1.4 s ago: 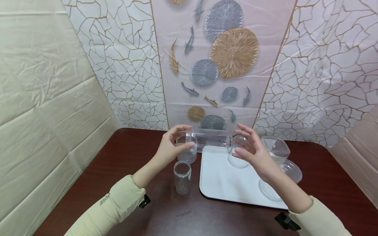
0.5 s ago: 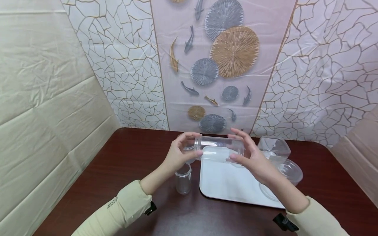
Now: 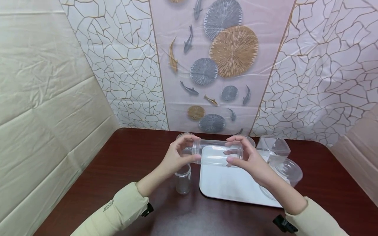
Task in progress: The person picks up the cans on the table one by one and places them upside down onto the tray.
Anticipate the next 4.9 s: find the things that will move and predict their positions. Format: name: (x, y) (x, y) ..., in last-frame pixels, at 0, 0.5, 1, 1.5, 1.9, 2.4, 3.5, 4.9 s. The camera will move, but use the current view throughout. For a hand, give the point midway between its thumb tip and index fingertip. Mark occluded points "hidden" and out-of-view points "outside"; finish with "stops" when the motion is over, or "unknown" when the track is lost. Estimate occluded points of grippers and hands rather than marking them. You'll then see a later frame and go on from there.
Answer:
tall clear plastic jar: (218, 153) (218, 155) (224, 151) (231, 155) (236, 159) (241, 165) (246, 173) (245, 173)
left hand: (203, 148) (203, 155) (193, 156) (188, 160) (185, 161) (182, 163) (177, 165) (178, 159)
right hand: (229, 149) (231, 146) (235, 143) (236, 146) (238, 148) (239, 156) (241, 164) (242, 162)

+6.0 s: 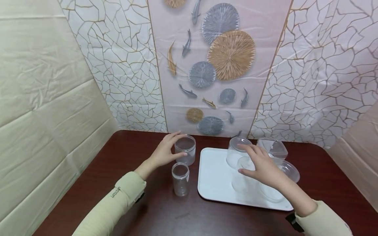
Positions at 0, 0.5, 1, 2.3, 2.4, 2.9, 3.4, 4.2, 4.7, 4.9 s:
wide clear plastic jar: (185, 150) (185, 150) (185, 150) (184, 146) (184, 144) (182, 137) (181, 128) (191, 128) (198, 132) (203, 134)
left hand: (190, 144) (198, 141) (200, 141) (195, 140) (195, 138) (189, 132) (181, 121) (183, 121) (189, 124) (193, 126)
right hand: (241, 157) (242, 153) (238, 153) (234, 155) (234, 154) (233, 153) (233, 146) (234, 139) (231, 137) (231, 137)

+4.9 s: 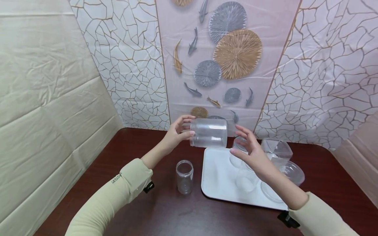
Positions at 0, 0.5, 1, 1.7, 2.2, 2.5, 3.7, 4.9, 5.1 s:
wide clear plastic jar: (209, 132) (219, 137) (220, 143) (218, 149) (216, 151) (217, 151) (219, 145) stops
left hand: (198, 125) (208, 128) (208, 133) (205, 147) (199, 153) (191, 161) (156, 164) (154, 169) (155, 171)
right hand: (236, 136) (238, 135) (238, 138) (234, 141) (231, 143) (228, 143) (222, 138) (218, 139) (216, 139)

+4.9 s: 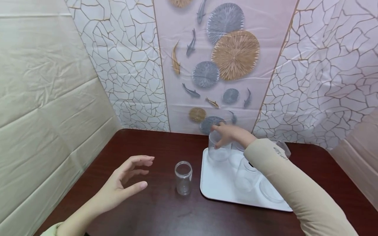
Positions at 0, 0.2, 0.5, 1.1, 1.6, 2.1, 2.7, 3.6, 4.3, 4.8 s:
wide clear plastic jar: (220, 145) (218, 146) (217, 149) (217, 151) stops
left hand: (153, 171) (153, 172) (155, 174) (157, 175) (158, 178) (161, 178) (168, 168) (183, 158) (197, 162) (198, 172)
right hand: (216, 139) (214, 140) (214, 142) (214, 145) (213, 145) (213, 143) (220, 141) (231, 142) (230, 149) (232, 156)

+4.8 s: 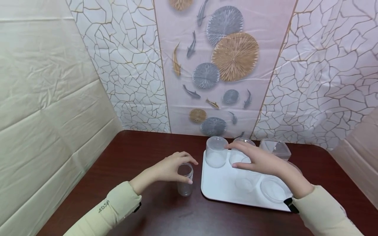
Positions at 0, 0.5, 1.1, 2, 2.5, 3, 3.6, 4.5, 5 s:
slim clear plastic jar: (185, 180) (185, 179) (185, 179) (191, 166) (194, 151) (192, 137) (194, 130) (208, 137) (215, 138)
left hand: (199, 172) (195, 177) (193, 179) (197, 163) (197, 151) (191, 135) (188, 129) (203, 134) (208, 135)
right hand: (232, 156) (232, 160) (231, 161) (230, 159) (231, 157) (234, 148) (236, 137) (231, 135) (231, 137)

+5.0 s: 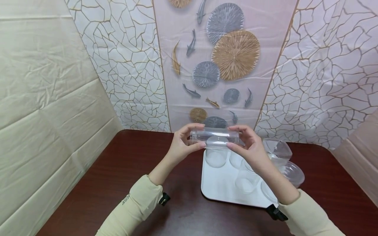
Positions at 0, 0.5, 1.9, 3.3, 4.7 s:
slim clear plastic jar: (214, 138) (216, 139) (217, 155) (216, 172) (217, 172)
left hand: (208, 135) (204, 135) (192, 151) (189, 159) (167, 150)
right hand: (231, 137) (233, 136) (223, 145) (213, 163) (301, 144)

